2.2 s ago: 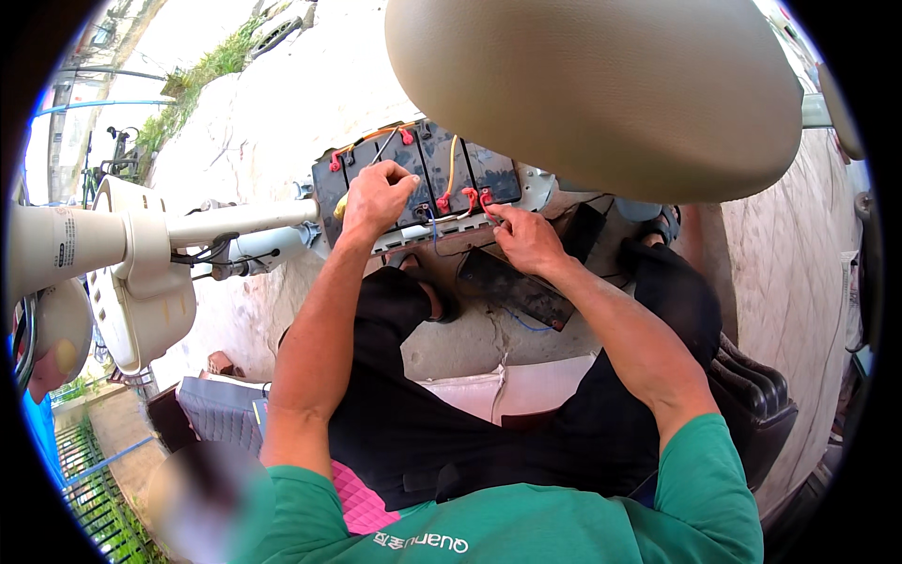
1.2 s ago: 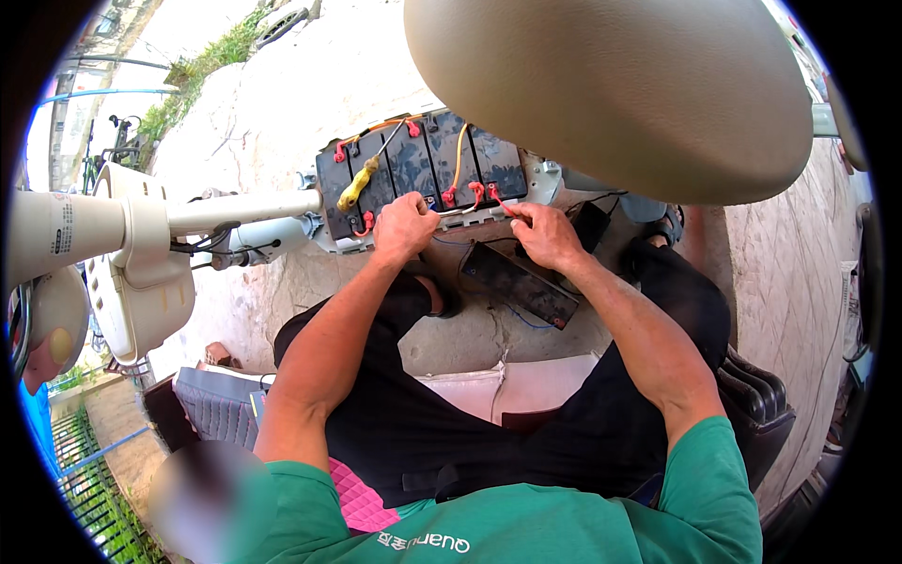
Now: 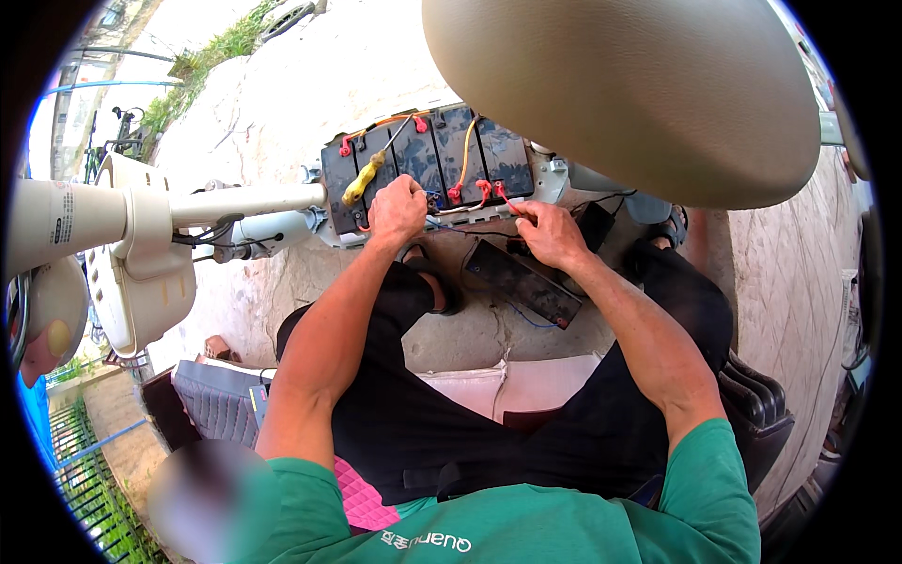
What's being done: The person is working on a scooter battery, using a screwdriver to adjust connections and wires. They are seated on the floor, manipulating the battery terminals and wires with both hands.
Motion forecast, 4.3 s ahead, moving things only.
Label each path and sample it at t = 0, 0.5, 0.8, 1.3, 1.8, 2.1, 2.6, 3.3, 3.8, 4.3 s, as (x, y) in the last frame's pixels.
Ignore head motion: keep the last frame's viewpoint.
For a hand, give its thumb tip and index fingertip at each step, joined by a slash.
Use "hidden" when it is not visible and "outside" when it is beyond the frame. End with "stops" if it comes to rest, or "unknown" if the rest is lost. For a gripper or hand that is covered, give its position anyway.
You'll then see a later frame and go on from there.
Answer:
left hand: (418, 193)/(412, 195) (429, 189)/(426, 191) (415, 184)/(411, 186) (406, 202)/(405, 204) (412, 206)/(406, 210) (422, 209)/(413, 210) (421, 206)/(413, 207) (436, 196)/(430, 193) stops

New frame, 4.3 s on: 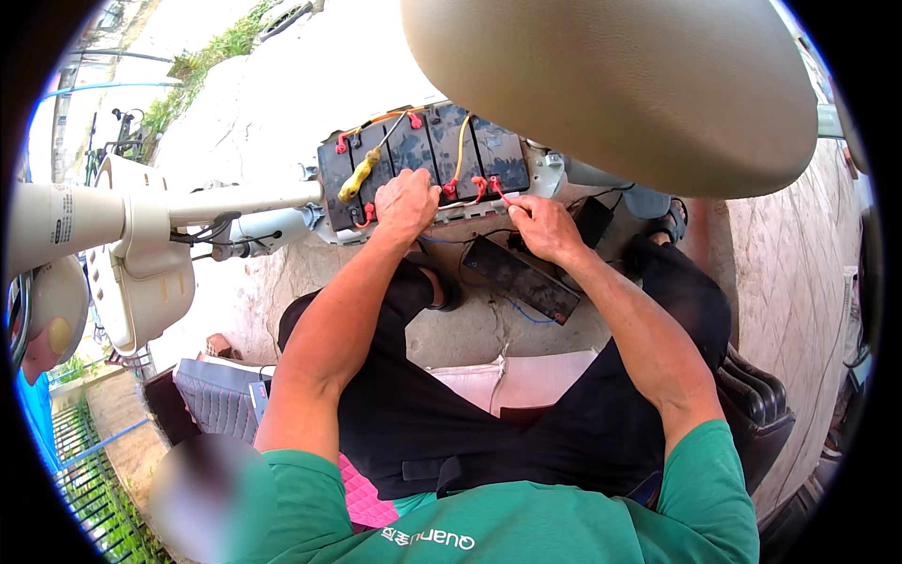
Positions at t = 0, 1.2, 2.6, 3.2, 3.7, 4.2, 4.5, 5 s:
black charger cable with red and blue leads: (472, 240) (472, 237) (470, 236) (468, 233) (482, 225) (496, 208) (507, 198) (511, 196)
left hand: (431, 192)/(423, 189) (433, 192)/(422, 192) (428, 190)/(422, 187) (429, 162)/(426, 162) (477, 167)/(475, 161) (493, 160)/(487, 151) (508, 162)/(501, 154) (507, 186)/(499, 190)

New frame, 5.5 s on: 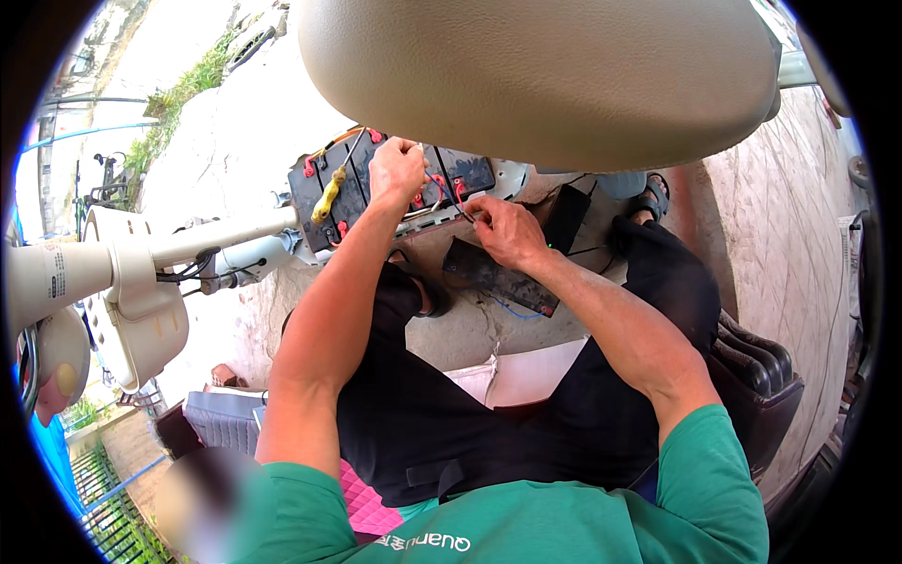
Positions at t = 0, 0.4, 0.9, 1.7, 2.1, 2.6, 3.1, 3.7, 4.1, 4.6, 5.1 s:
left hand: (417, 145)/(421, 152) (416, 137)/(419, 144) (415, 134)/(419, 140) (420, 142)/(421, 145) (428, 136)/(431, 143) (429, 146)/(429, 151) (424, 139)/(425, 137) (435, 133)/(418, 115) (423, 135)/(412, 126) (426, 136)/(410, 122) (433, 131)/(411, 111)

